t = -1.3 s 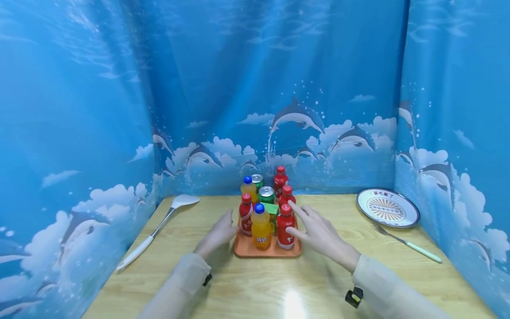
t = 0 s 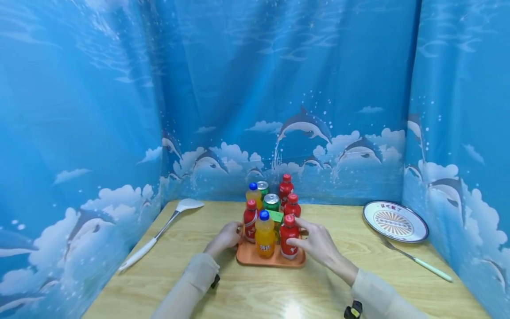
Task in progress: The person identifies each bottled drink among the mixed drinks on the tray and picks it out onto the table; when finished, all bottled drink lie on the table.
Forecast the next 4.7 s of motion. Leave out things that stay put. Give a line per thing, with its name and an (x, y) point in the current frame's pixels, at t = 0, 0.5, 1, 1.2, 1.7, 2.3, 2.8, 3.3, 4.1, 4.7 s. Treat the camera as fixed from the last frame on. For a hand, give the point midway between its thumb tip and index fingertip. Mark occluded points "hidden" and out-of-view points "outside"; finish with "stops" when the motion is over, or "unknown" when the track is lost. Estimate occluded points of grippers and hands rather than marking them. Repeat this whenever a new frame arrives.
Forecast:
red drink bottle: (289, 238) (294, 234) (307, 221) (313, 215) (320, 199) (318, 191) (317, 189) stops
right hand: (289, 231) (294, 226) (307, 212) (313, 205) (322, 189) (320, 181) (319, 181) (318, 183) (317, 184) (315, 179)

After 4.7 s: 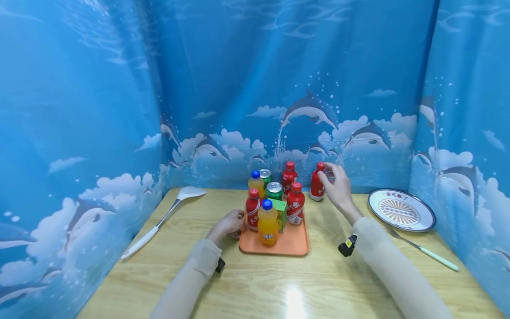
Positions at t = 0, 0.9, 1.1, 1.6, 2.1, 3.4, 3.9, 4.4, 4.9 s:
red drink bottle: (296, 204) (296, 204) (296, 203) (296, 204) (297, 199) (319, 185) (333, 183) (338, 180) (341, 181)
right hand: (319, 169) (297, 196) (296, 195) (295, 196) (298, 190) (321, 174) (336, 172) (340, 170) (343, 171)

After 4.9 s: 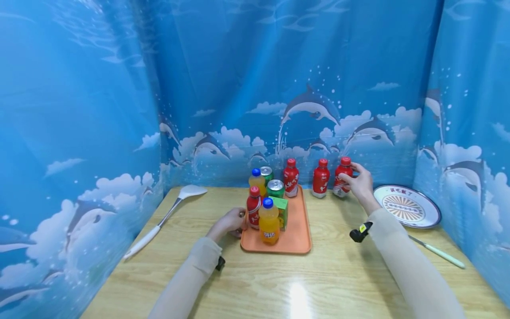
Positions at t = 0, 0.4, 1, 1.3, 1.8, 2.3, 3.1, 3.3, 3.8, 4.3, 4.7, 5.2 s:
orange soda bottle with blue cap: (269, 222) (269, 222) (269, 222) (269, 222) (269, 222) (269, 222) (269, 222) (269, 222) (268, 223) (270, 222) (272, 215) (276, 208)
right hand: (345, 167) (345, 168) (349, 169) (350, 169) (344, 165) (303, 180) (269, 207) (268, 211) (266, 213) (268, 212) (270, 204) (276, 196)

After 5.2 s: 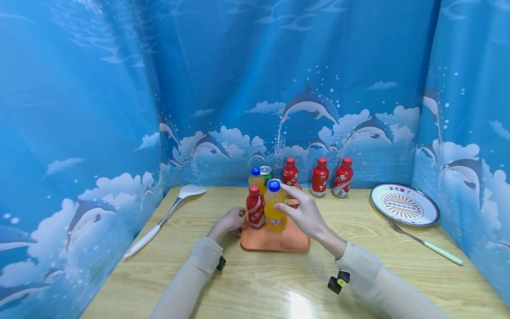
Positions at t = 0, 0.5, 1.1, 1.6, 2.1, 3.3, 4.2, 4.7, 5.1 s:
orange soda bottle with blue cap: (276, 206) (283, 201) (301, 189) (313, 183) (317, 182) (316, 190) stops
right hand: (275, 194) (284, 188) (304, 175) (315, 169) (319, 169) (318, 177) (321, 173) (279, 182) (261, 192)

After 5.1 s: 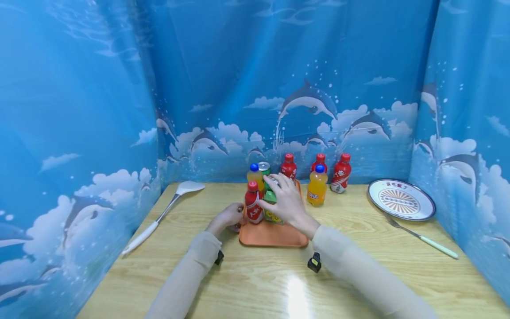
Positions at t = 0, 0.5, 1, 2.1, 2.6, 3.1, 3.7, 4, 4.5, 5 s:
red drink bottle: (253, 203) (253, 203) (252, 204) (250, 192) (266, 181) (292, 176) (320, 178) (332, 180) (338, 181) (339, 184)
right hand: (260, 189) (253, 196) (249, 199) (248, 188) (267, 174) (293, 167) (321, 166) (333, 168) (340, 171) (341, 173)

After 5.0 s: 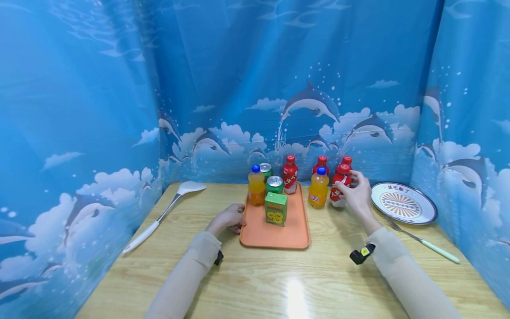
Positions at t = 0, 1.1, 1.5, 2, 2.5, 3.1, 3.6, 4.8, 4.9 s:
red drink bottle: (290, 175) (290, 175) (290, 175) (290, 175) (290, 175) (288, 174) (285, 174) (290, 158) (291, 158)
right hand: (343, 176) (345, 176) (333, 160) (302, 158) (292, 163) (289, 167) (286, 168) (292, 151) (293, 151)

